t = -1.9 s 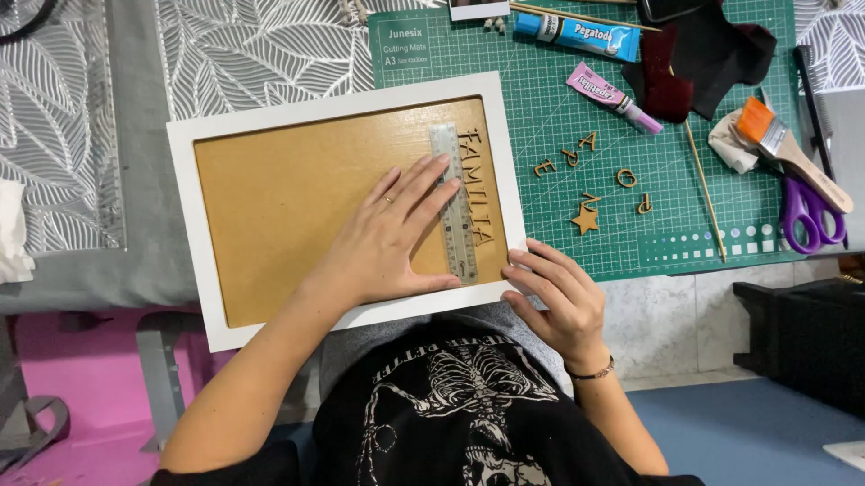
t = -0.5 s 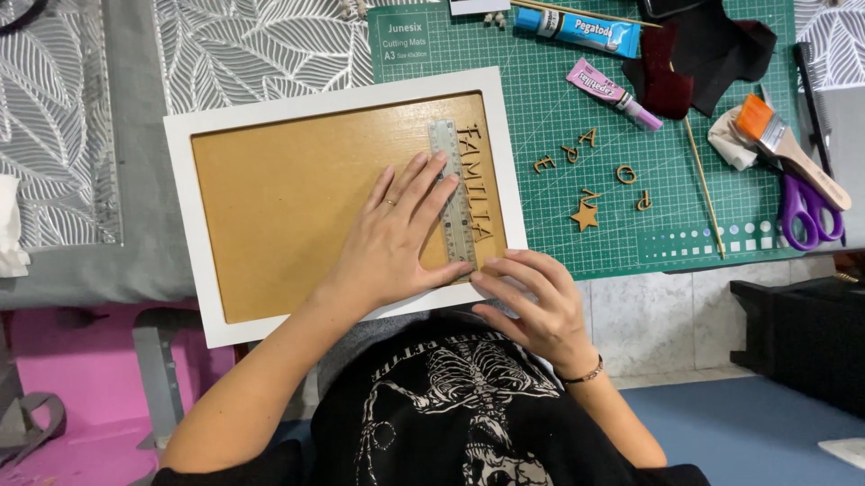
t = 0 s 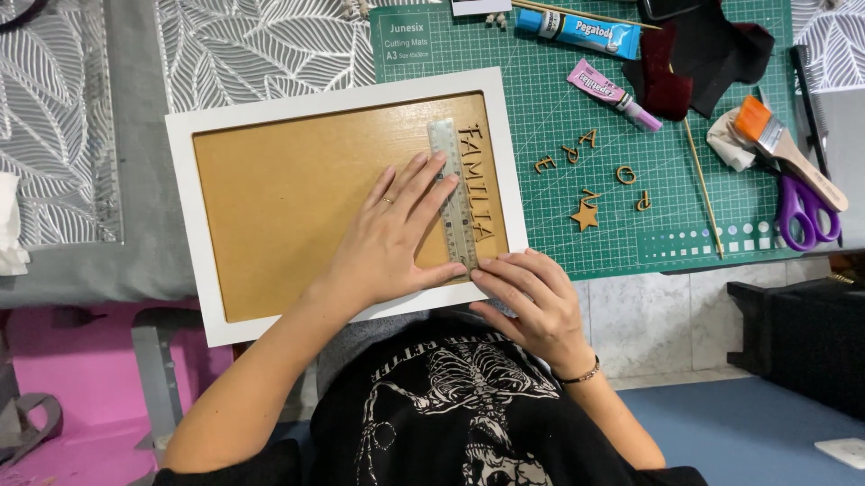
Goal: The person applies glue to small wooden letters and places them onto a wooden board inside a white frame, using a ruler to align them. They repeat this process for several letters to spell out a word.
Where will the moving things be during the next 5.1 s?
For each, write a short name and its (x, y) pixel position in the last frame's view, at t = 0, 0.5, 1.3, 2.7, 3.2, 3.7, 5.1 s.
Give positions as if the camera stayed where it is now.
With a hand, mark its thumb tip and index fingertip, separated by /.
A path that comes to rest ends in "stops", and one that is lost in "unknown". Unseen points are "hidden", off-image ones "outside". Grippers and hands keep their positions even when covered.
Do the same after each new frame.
small metal ruler: (453, 197) (424, 201) (426, 194) (454, 203) stops
left hand: (467, 276)/(457, 179) (456, 283)/(419, 174) (446, 272)/(425, 177) (468, 280)/(458, 184) stops
right hand: (469, 298)/(471, 274) (453, 312)/(454, 283) (466, 304)/(464, 290) (479, 295)/(479, 274) stops

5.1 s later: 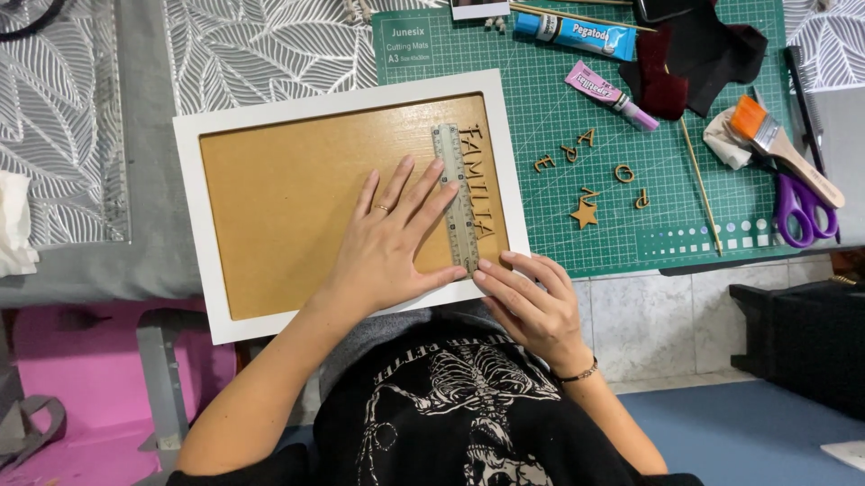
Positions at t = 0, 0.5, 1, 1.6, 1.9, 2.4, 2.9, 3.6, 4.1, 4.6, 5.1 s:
wooden letter F: (469, 132) (469, 132) (469, 132) (469, 132) (469, 132) (469, 132) (469, 132) (471, 130) (486, 211) (487, 275) (504, 282)
left hand: (470, 278)/(459, 183) (470, 276)/(459, 183) (469, 277)/(458, 184) (469, 278)/(458, 182) (466, 276)/(441, 170) (410, 305)/(402, 277) (390, 300)/(385, 279) (381, 270)/(376, 245) (450, 264)/(465, 224) (481, 285)/(480, 275) (499, 298)/(497, 270)
right hand: (482, 293)/(475, 276) (481, 293)/(475, 276) (481, 293)/(474, 276) (479, 293)/(473, 277) (484, 299)/(486, 275) (497, 142)/(499, 116) (478, 138)/(482, 123) (473, 129)/(479, 120) (484, 221)/(489, 209) (504, 282)/(502, 287) (509, 282)/(515, 285)

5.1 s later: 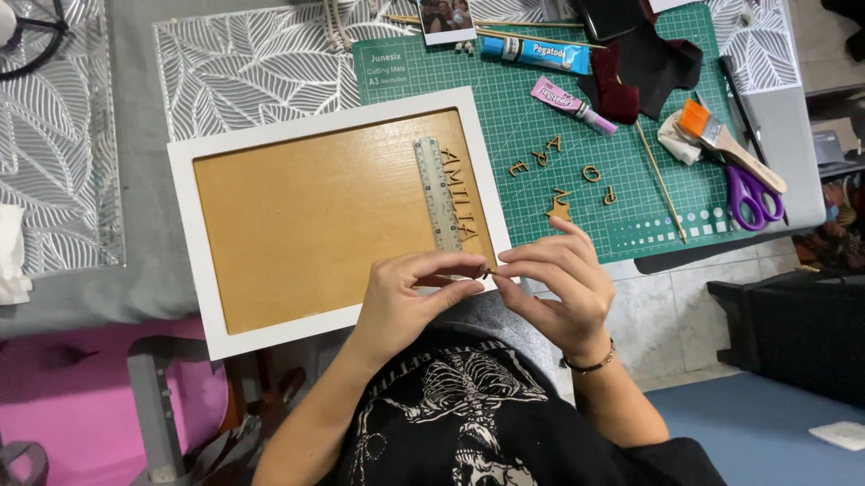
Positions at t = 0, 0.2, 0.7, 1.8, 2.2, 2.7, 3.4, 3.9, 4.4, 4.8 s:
wooden letter F: (488, 271) (488, 275) (474, 270) (581, 292) (570, 289) (556, 293) (541, 284) (527, 273) (511, 252) (507, 260)
pink glue tube: (562, 99) (562, 99) (564, 100) (546, 264) (539, 264) (522, 266) (509, 262) (497, 250) (486, 232) (484, 236)
pink glue cap: (604, 124) (604, 124) (606, 126) (601, 248) (590, 247) (574, 250) (583, 231) (588, 136) (569, 107) (569, 107)
left hand: (485, 286)/(481, 260) (484, 294)/(482, 266) (474, 288)/(476, 262) (574, 298)/(579, 281) (561, 296)/(567, 278) (547, 301)/(552, 282) (531, 294)/(538, 273) (517, 279)/(524, 256) (507, 261)/(509, 238) (497, 267)/(499, 245)
right hand: (492, 269)/(498, 272) (490, 274)/(498, 276) (582, 121)/(588, 98) (617, 231)/(614, 240) (607, 229)/(605, 236) (598, 235)/(593, 261) (581, 246)/(566, 212) (586, 146)/(590, 127) (570, 172)/(570, 162) (507, 231)/(489, 221)

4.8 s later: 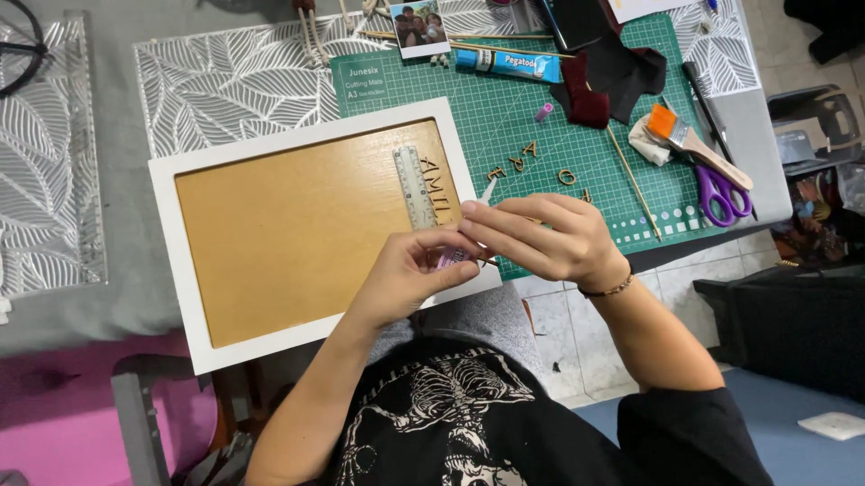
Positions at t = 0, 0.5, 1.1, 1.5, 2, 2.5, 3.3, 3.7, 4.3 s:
wooden letter F: (487, 262) (482, 255) (474, 264) (477, 278) stops
pink glue tube: (462, 239) (497, 210) (609, 255) (590, 272) (585, 279) (582, 285) (580, 292) (573, 293) (571, 301)
left hand: (477, 269)/(478, 248) (472, 261)/(479, 246) (474, 281)/(463, 254) (479, 288)/(466, 265) stops
right hand: (481, 233)/(464, 224) (499, 186)/(499, 170) (613, 258)/(612, 242) (586, 279)/(588, 267) (577, 288)/(580, 275) (567, 293)/(574, 280) (562, 302)/(571, 288) (556, 298)/(559, 283) (554, 304)/(560, 289)

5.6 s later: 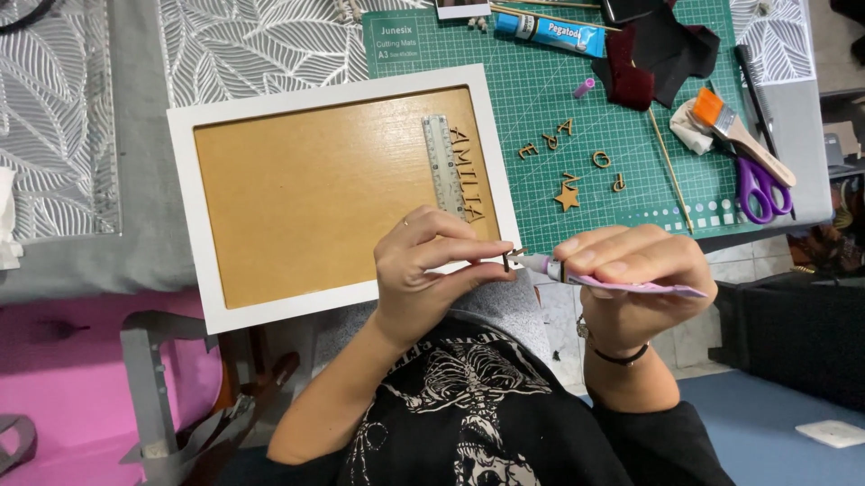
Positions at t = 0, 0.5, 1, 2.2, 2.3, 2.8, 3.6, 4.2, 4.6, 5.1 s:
wooden letter F: (512, 258) (511, 257) (511, 257) (506, 256) (505, 256) (504, 259) (502, 257) (497, 255) (492, 249) (495, 235)
pink glue tube: (616, 283) (616, 288) (623, 270) (636, 263) (632, 270) (633, 265) (636, 267) (638, 270) (692, 185) (626, 137)
left hand: (511, 271)/(501, 243) (510, 271)/(500, 243) (511, 270)/(502, 242) (508, 269)/(498, 250) (507, 271)/(498, 251) (507, 273)/(498, 254) (503, 271)/(494, 251) (497, 268)/(487, 249) (487, 264)/(481, 241) (495, 256)/(485, 230)
right hand: (597, 285)/(601, 267) (589, 289)/(598, 271) (604, 271)/(600, 259) (620, 268)/(617, 256) (611, 275)/(610, 256) (612, 269)/(609, 253) (614, 270)/(610, 253) (616, 271)/(615, 259) (692, 187)/(680, 171) (635, 126)/(641, 150)

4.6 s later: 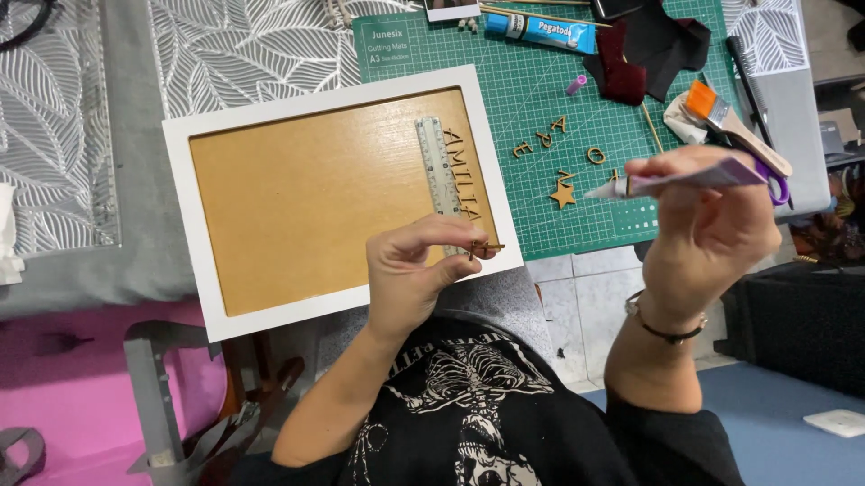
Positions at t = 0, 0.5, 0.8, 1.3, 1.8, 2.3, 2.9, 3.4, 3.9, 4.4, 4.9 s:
small metal ruler: (439, 182) (439, 182) (439, 182) (439, 182) (439, 182) (439, 182) (439, 182) (439, 182) (439, 182) (439, 182) (427, 165)
wooden letter F: (484, 250) (487, 236) (485, 238) (480, 240) (484, 237) (485, 235) (483, 238) (481, 218) (480, 208) (487, 126) (449, 112)
pink glue tube: (676, 180) (617, 132) stops
left hand: (480, 265)/(473, 242) (488, 256)/(476, 231) (487, 256)/(475, 231) (483, 257)/(474, 225) (491, 264)/(478, 219) (493, 250)/(480, 223) (493, 244)/(481, 223) (471, 210)/(462, 209) (455, 178)/(449, 217) (409, 160)/(396, 134) (444, 212)/(432, 139)
right hand: (679, 181)/(668, 165) (626, 120)/(633, 145) (609, 130)/(617, 135) (495, 230)/(504, 223) (496, 231)/(505, 225) (494, 230)/(503, 223) (507, 226)/(516, 210) (488, 226)/(499, 211) (476, 197)/(496, 201) (494, 135)/(500, 121) (463, 114)/(459, 100)

